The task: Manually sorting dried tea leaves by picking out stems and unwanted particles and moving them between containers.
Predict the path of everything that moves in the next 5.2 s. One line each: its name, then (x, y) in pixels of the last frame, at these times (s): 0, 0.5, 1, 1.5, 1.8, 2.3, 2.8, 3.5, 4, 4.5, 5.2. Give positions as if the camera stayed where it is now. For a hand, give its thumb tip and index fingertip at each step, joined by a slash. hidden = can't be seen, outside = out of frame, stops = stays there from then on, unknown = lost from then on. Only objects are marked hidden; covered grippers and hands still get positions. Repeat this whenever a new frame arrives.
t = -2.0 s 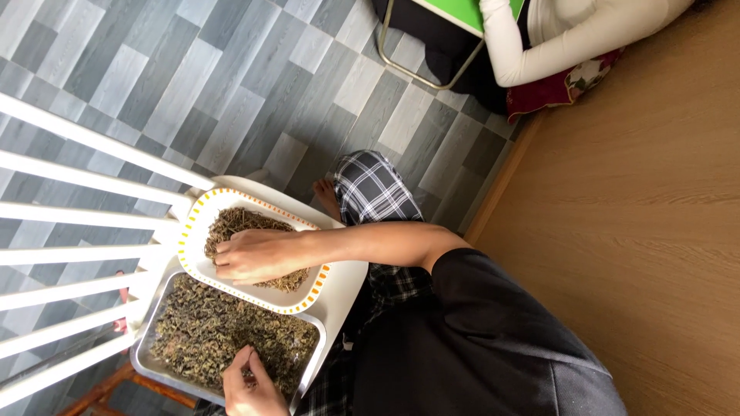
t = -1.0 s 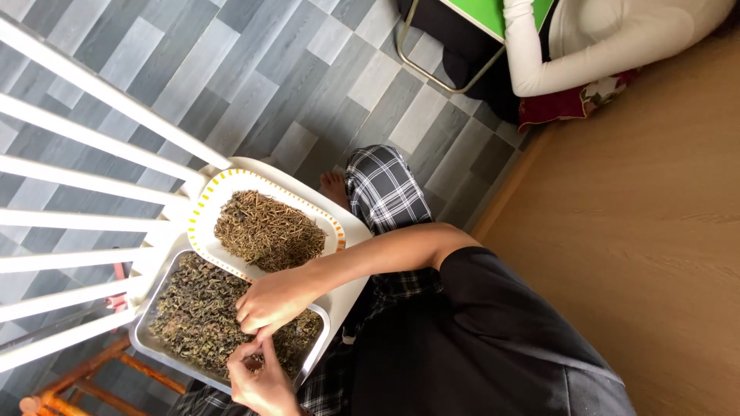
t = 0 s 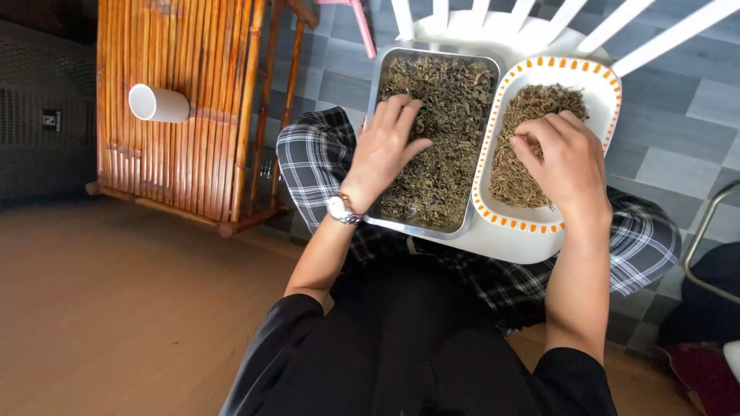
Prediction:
small dried tea sprig: hidden hidden hidden (449, 154) (442, 160) (452, 172) (451, 172) (449, 179) (445, 176) hidden hidden
left hand: (429, 140)/(417, 100) (423, 139)/(424, 135) (430, 166)/(426, 166) (445, 155)/(444, 152) (445, 163)/(440, 159) (450, 173)/(455, 171) (442, 177)/(446, 170) (442, 183)/(446, 177) (439, 181)/(438, 178) (445, 181)/(446, 174) (427, 119)/(428, 109)
right hand: (518, 138)/(523, 136) (512, 141)/(517, 135) (507, 130)/(512, 127) (456, 153)/(455, 152) (446, 159)/(448, 158) (457, 172)/(462, 174) (455, 177)/(466, 179) (458, 176)/(460, 185) (452, 175)/(461, 182) (464, 168)/(470, 166) (448, 176)/(455, 174)

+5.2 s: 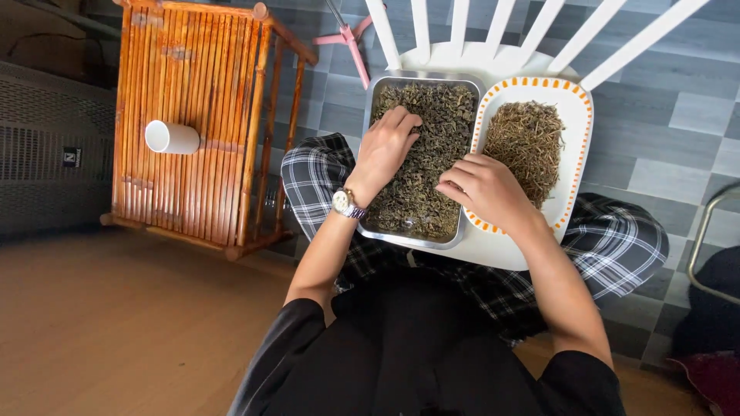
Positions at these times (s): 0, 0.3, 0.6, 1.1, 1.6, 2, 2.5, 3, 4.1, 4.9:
left hand: (417, 133)/(417, 123) (414, 141)/(415, 124) (419, 140)/(415, 137) (453, 108)/(456, 100) (446, 156)/(453, 120) (434, 149)/(447, 133) (414, 132)/(417, 103) (422, 129)/(425, 122) (432, 171)/(440, 161) (452, 169)/(451, 159)
right hand: (439, 183)/(445, 181) (453, 174)/(458, 170) (458, 171)/(462, 167) (460, 171)/(467, 167) (464, 166)/(468, 162) (465, 167)/(470, 162) (460, 168)/(465, 163) (455, 171)/(459, 168) (463, 162)/(472, 162) (468, 175)/(477, 177)

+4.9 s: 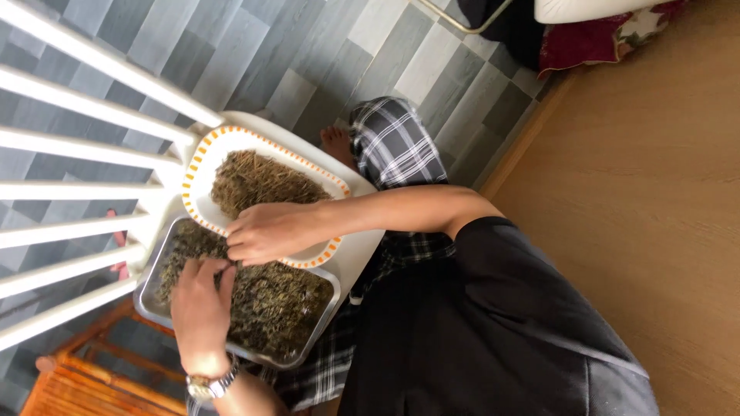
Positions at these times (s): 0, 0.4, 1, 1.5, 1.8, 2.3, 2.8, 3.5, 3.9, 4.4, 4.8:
left hand: (232, 272)/(222, 268) (210, 268)/(198, 269) (222, 262)/(208, 254) (218, 265)/(216, 258) (226, 268)/(207, 258) (210, 268)/(207, 266) (204, 282)/(203, 266) (205, 277)/(210, 268) (211, 291)/(211, 267) (227, 261)/(221, 257) (225, 274)/(187, 275)
right hand: (248, 257)/(253, 251) (259, 267)/(256, 262) (231, 267)/(222, 268) (243, 257)/(232, 260) (241, 256)/(233, 255) (234, 257)/(228, 257) (233, 259)/(234, 257) (240, 260)/(242, 256) (273, 304)/(239, 280) (277, 247)/(263, 248) (259, 261)/(212, 245)

